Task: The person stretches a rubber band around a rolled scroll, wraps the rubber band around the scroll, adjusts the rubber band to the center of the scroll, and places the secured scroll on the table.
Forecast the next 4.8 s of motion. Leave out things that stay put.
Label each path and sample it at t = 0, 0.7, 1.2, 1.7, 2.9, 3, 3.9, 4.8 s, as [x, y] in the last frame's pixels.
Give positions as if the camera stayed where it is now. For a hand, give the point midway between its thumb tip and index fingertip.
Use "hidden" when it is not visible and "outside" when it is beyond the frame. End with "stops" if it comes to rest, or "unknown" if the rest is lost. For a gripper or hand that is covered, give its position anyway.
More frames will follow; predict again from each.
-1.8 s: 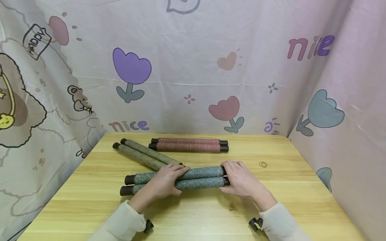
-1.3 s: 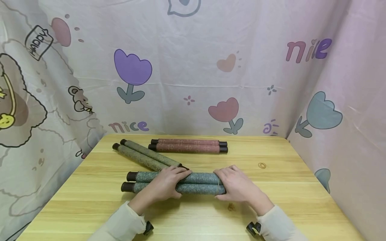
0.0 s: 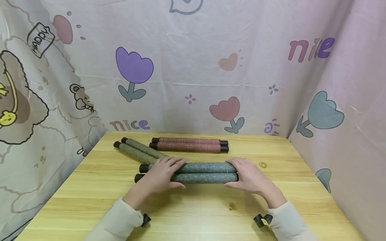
blue rolled scroll: [190, 173] [200, 169] [201, 172] [202, 172] [201, 171] [201, 171] [204, 175] [204, 174]
yellow rubber band: [227, 173] [237, 170] [235, 173] [235, 172] [231, 172] [231, 172] [231, 177] [231, 176]
left hand: [182, 174] [174, 172] [175, 174] [176, 174] [175, 172] [175, 172] [177, 175] [177, 175]
right hand: [222, 174] [230, 172] [231, 177] [232, 175] [229, 173] [231, 174] [220, 179] [225, 177]

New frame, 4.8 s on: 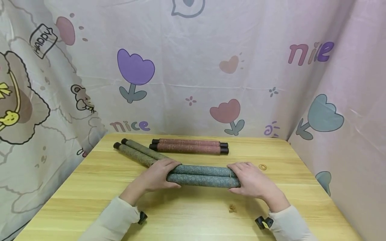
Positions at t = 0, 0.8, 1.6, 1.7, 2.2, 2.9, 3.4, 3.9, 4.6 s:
blue rolled scroll: [204, 175] [204, 175] [206, 175] [206, 176] [208, 178] [209, 177] stops
yellow rubber band: [230, 177] [228, 176] [225, 176] [225, 176] [224, 177] [223, 178] [221, 178] stops
left hand: [176, 176] [176, 176] [178, 176] [178, 176] [181, 179] [181, 178] [183, 179] stops
right hand: [225, 179] [225, 178] [222, 178] [222, 178] [212, 181] [218, 179] [212, 181] [210, 183] [216, 180]

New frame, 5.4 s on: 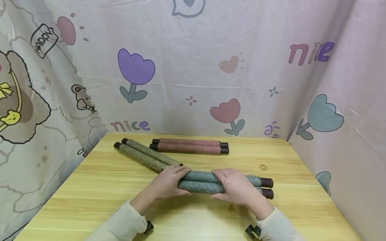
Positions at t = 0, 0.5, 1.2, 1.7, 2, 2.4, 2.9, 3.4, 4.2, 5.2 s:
blue rolled scroll: [215, 183] [213, 178] [217, 183] [214, 180] [210, 177] [206, 175] [205, 179] [204, 185] [203, 189] [202, 190]
yellow rubber band: [219, 183] [216, 177] [216, 182] [212, 179] [208, 177] [202, 175] [201, 179] [201, 185] [200, 189] [200, 190]
left hand: [187, 183] [185, 180] [189, 184] [187, 181] [182, 179] [178, 177] [177, 180] [176, 186] [175, 191] [175, 190]
right hand: [208, 186] [214, 181] [207, 185] [212, 181] [221, 177] [232, 177] [233, 182] [232, 187] [232, 192] [232, 193]

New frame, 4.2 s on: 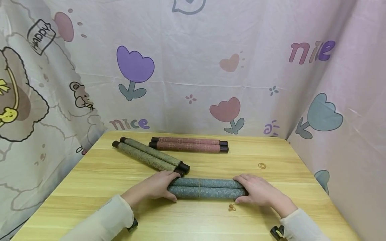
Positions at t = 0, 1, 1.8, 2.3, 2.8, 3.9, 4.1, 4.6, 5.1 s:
yellow rubber band: [232, 207] [232, 207] [232, 207] [230, 208] [228, 204] [214, 176] [211, 172] [208, 165] [206, 164]
right hand: [231, 191] [232, 192] [225, 210] [227, 213] [225, 206] [211, 178] [208, 175] [205, 167] [202, 167]

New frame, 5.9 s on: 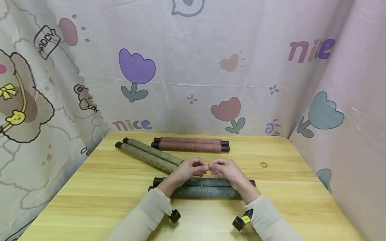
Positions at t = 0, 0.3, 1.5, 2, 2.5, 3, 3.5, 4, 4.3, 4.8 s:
left hand: [204, 169] [201, 166] [201, 164] [202, 163] [201, 159] [205, 165] [203, 166] [205, 167] [202, 164] [197, 158]
right hand: [206, 168] [209, 165] [213, 161] [212, 160] [206, 166] [206, 167] [209, 164] [207, 163] [212, 162] [214, 159]

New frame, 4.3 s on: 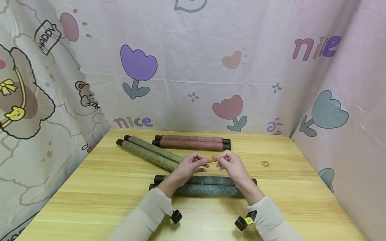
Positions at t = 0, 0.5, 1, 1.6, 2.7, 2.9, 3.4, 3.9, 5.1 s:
yellow rubber band: [213, 159] [212, 159] [210, 159] [209, 163] [213, 155] [214, 156] [216, 162] [218, 156] [228, 153]
left hand: [204, 163] [198, 157] [203, 159] [204, 161] [199, 159] [198, 159] [212, 158] [209, 163] [185, 154]
right hand: [214, 160] [216, 158] [209, 162] [207, 165] [220, 154] [220, 154] [215, 154] [221, 151] [228, 149]

